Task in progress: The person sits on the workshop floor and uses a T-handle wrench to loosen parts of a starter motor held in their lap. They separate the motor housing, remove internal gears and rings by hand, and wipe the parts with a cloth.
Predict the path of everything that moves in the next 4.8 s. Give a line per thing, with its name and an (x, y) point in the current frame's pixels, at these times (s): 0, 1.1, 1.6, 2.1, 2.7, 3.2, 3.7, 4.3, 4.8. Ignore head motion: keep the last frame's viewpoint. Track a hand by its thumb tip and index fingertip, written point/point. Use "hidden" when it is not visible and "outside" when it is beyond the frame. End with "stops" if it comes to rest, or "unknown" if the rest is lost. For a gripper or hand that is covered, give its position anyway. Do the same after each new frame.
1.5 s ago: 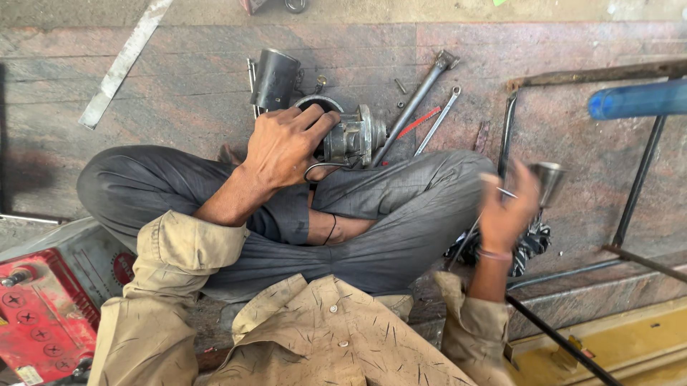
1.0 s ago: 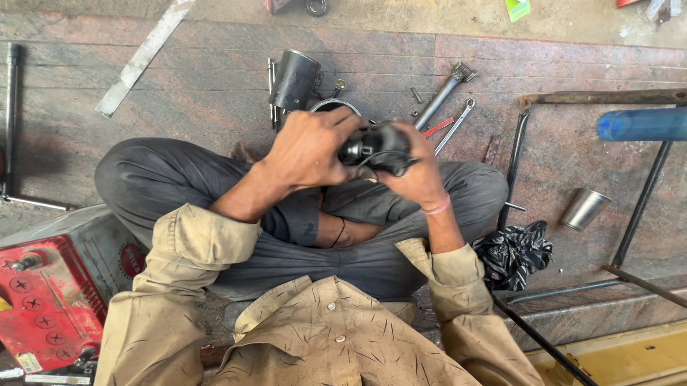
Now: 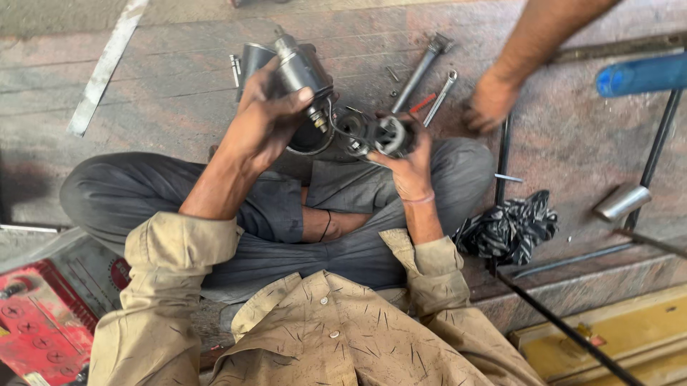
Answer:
starter solenoid with wire: (301, 73) (418, 249) (344, 53) (356, 64) (356, 76) stops
cast metal starter nose housing: (384, 136) (382, 124) (399, 119) (404, 118) (388, 141) (370, 132) (367, 141) stops
planetary gear and pinion shaft assembly: (355, 134) (362, 116) (378, 109) (382, 106) (354, 134) (338, 131) (338, 144) (342, 140) (340, 138)
round black gear cover plate: (353, 133) (359, 108) (375, 98) (379, 98) (353, 132) (338, 130) (338, 144) (342, 139) (341, 137)
hollow cylindrical motor casing: (308, 134) (308, 134) (308, 134) (308, 134) (307, 123) (316, 119) (327, 115) stops
left hand: (312, 97)/(307, 49) (415, 286)/(425, 237) (359, 78)/(335, 25) (343, 76)/(344, 47) (295, 152)/(282, 84) (341, 167)/(337, 94) (332, 165)/(334, 113) (337, 160)/(341, 108) (342, 172)/(340, 110)
right hand: (364, 157)/(386, 124) (356, 128)/(387, 114) (369, 118)/(404, 106) (377, 123)/(409, 113) (371, 163)/(397, 126) (359, 155)/(382, 117) (347, 168)/(363, 125) (355, 160)/(370, 124) (395, 119)/(418, 102)

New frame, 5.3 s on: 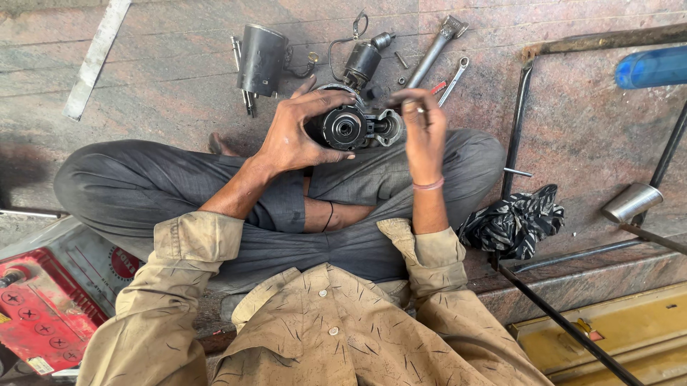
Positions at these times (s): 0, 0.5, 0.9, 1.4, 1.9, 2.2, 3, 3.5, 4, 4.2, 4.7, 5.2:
cast metal starter nose housing: (376, 128) (374, 129) (374, 129) (347, 124) stops
planetary gear and pinion shaft assembly: (345, 129) (344, 132) (345, 132) (273, 92) (286, 100) (294, 112) (289, 117) (295, 119) (302, 133) (299, 135) (291, 122) (303, 105)
round black gear cover plate: (345, 128) (344, 132) (346, 132) (266, 84) (266, 62) (273, 73) (289, 115) (293, 118) (302, 133) (298, 133) (284, 116) (290, 100)
black and white patterned cloth: (515, 222) (515, 222) (515, 222) (515, 222) (515, 222) (515, 222) (507, 223) (520, 219) (559, 208) (611, 203) (345, 147) (328, 146)
left hand: (349, 160)/(352, 100) (349, 160)/(350, 103) (353, 160)/(352, 100) (294, 114)/(245, 30) (269, 69)/(266, 55) (282, 72)/(284, 65) (314, 135)/(268, 73) (320, 130)/(288, 81) (327, 147)/(306, 101) (328, 148)/(303, 104) (318, 131)/(297, 95) (322, 112)/(307, 88)
right hand: (405, 102)/(395, 98) (389, 105)/(378, 104) (394, 102)/(378, 104) (399, 107)/(379, 101) (367, 133)/(386, 88) (376, 115)/(394, 86) (599, 201)/(579, 202) (581, 214)/(558, 209) (607, 230)/(600, 202) (665, 262)/(665, 220) (319, 179)/(333, 166) (335, 148)/(339, 126)

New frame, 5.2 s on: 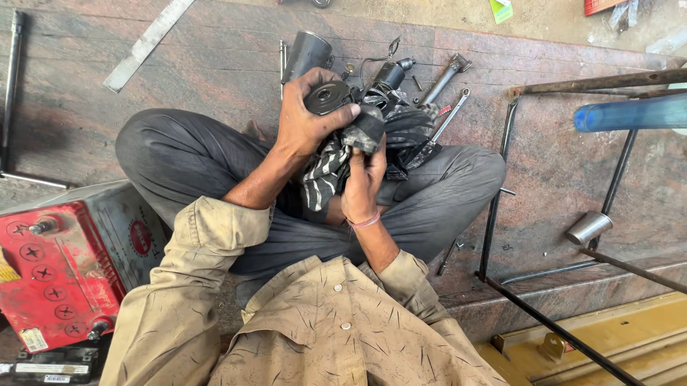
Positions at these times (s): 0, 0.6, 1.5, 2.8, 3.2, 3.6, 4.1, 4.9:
planetary gear and pinion shaft assembly: (335, 105) (324, 99) (323, 111) (322, 121) (335, 126) (368, 160) (369, 157) (372, 132)
round black gear cover plate: (326, 98) (318, 94) (315, 95) (319, 119) (334, 124) (367, 157) (374, 145) (378, 114)
black and white patterned cloth: (360, 139) (358, 142) (408, 173) (433, 132) (548, 154) (486, 139) stops
small black battery: (56, 365) (56, 365) (56, 365) (56, 365) (56, 365) (56, 365) (56, 365) (88, 352)
left hand: (356, 111)/(341, 91) (349, 104)/(335, 85) (346, 118)/(332, 85) (340, 152)/(344, 107) (350, 160)/(355, 112) (375, 191)/(377, 139) (313, 249)/(278, 222) (19, 328)/(13, 345)
right hand: (356, 148)/(361, 130) (367, 137)/(359, 120) (450, 172)/(436, 153) (473, 142)/(490, 136) (592, 157)/(632, 154) (362, 168)/(361, 143) (402, 159)/(352, 154) (397, 135)/(357, 125)

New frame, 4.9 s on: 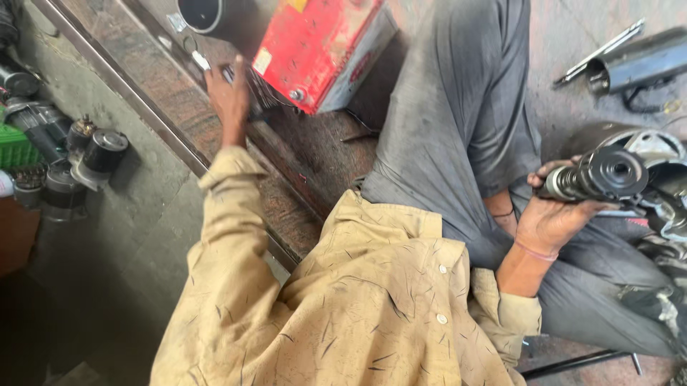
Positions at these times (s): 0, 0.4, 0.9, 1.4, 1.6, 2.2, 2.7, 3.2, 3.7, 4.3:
planetary gear and pinion shaft assembly: (588, 179) (599, 171) (597, 183) (586, 179) (584, 193) (582, 189) (561, 194) (554, 197) (570, 207) (568, 214)
round black gear cover plate: (618, 172) (630, 160) (631, 176) (607, 171) (606, 187) (584, 180) (580, 181) (542, 110) (560, 141) (505, 148)
toothed ring gear: hidden hidden hidden hidden hidden hidden hidden (554, 197) (570, 207) (568, 214)
small black battery: (255, 94) (300, 145) stops
left hand: (239, 40)/(223, 47) (253, 68)/(240, 55) (215, 40)/(210, 35) (479, 144)/(493, 131) (559, 160)/(567, 145) (554, 189)/(616, 171) (548, 194)/(587, 178) (611, 102)/(553, 122) (548, 141)/(579, 138) (493, 163)/(509, 130)
right hand: (614, 206)/(579, 160) (631, 197)/(589, 151) (625, 208)/(584, 169) (599, 205)/(572, 168) (609, 222)/(580, 168) (591, 209)/(568, 164) (564, 186)/(566, 150) (581, 229)/(556, 161) (592, 254)/(550, 172) (594, 262)/(553, 174)

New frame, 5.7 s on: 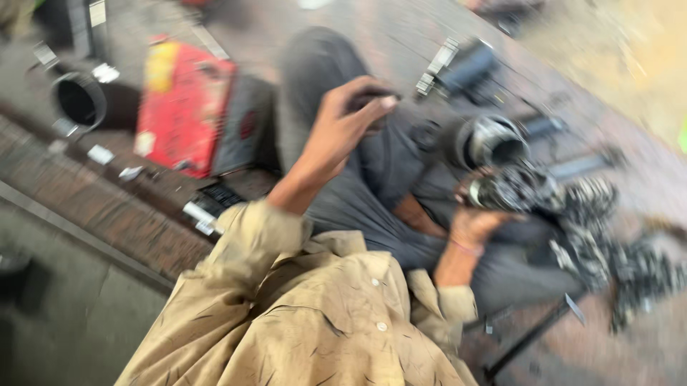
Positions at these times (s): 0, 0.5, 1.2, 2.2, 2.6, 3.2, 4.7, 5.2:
planetary gear and pinion shaft assembly: (505, 191) (510, 173) (523, 166) (541, 170) (536, 163) (499, 180) (445, 201) (452, 195)
toothed ring gear: (526, 188) (527, 168) (541, 159) (560, 162) (554, 156) (506, 178) (448, 200) (456, 194)
large red-topped car battery: (195, 110) (206, 107) (247, 15) stops
dark hollow metal cylinder: (91, 103) (91, 103) (91, 103) (79, 82) (151, 90) stops
left hand: (385, 105)/(388, 102) (172, 108)/(170, 117) (225, 20)/(211, 23) (114, 62)/(102, 73) (304, 122)/(285, 100) (476, 209)/(515, 172) (450, 175)/(451, 177) (447, 183)/(439, 175)
right hand: (536, 218)/(486, 164) (544, 196)/(493, 158) (557, 188)/(504, 155) (569, 195)/(520, 159) (566, 184)/(514, 153) (534, 193)/(499, 149) (501, 205)/(442, 178) (504, 203)/(450, 180)

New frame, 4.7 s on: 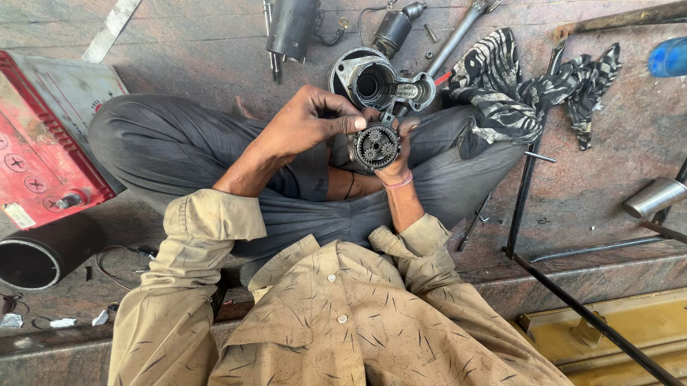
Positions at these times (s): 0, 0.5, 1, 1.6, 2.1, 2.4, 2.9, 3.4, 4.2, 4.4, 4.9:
planetary gear and pinion shaft assembly: (377, 147) (380, 136) (377, 136) (367, 141) (361, 143) (356, 144) (354, 145) (356, 147) (365, 146) (366, 145) (370, 142)
toothed ring gear: (377, 147) (380, 136) (377, 136) (367, 141) (361, 143) (355, 144) (352, 146) (348, 148) (285, 98) (283, 92) (287, 100)
left hand: (361, 127)/(363, 126) (362, 137)/(353, 132) (357, 118)/(358, 119) (355, 132)/(352, 120) (343, 137)/(341, 118) (341, 137)/(338, 119) (339, 140)/(335, 121) (339, 142)/(336, 120) (278, 88)/(260, 79) (272, 75)/(263, 72) (275, 75)/(268, 73)
right hand: (424, 118)/(361, 128) (427, 112)/(371, 123) (422, 118)/(365, 125) (412, 124)/(362, 130) (401, 126)/(356, 132) (392, 131)/(353, 134) (388, 136)/(350, 134) (389, 137)/(352, 136) (407, 133)/(360, 134) stops

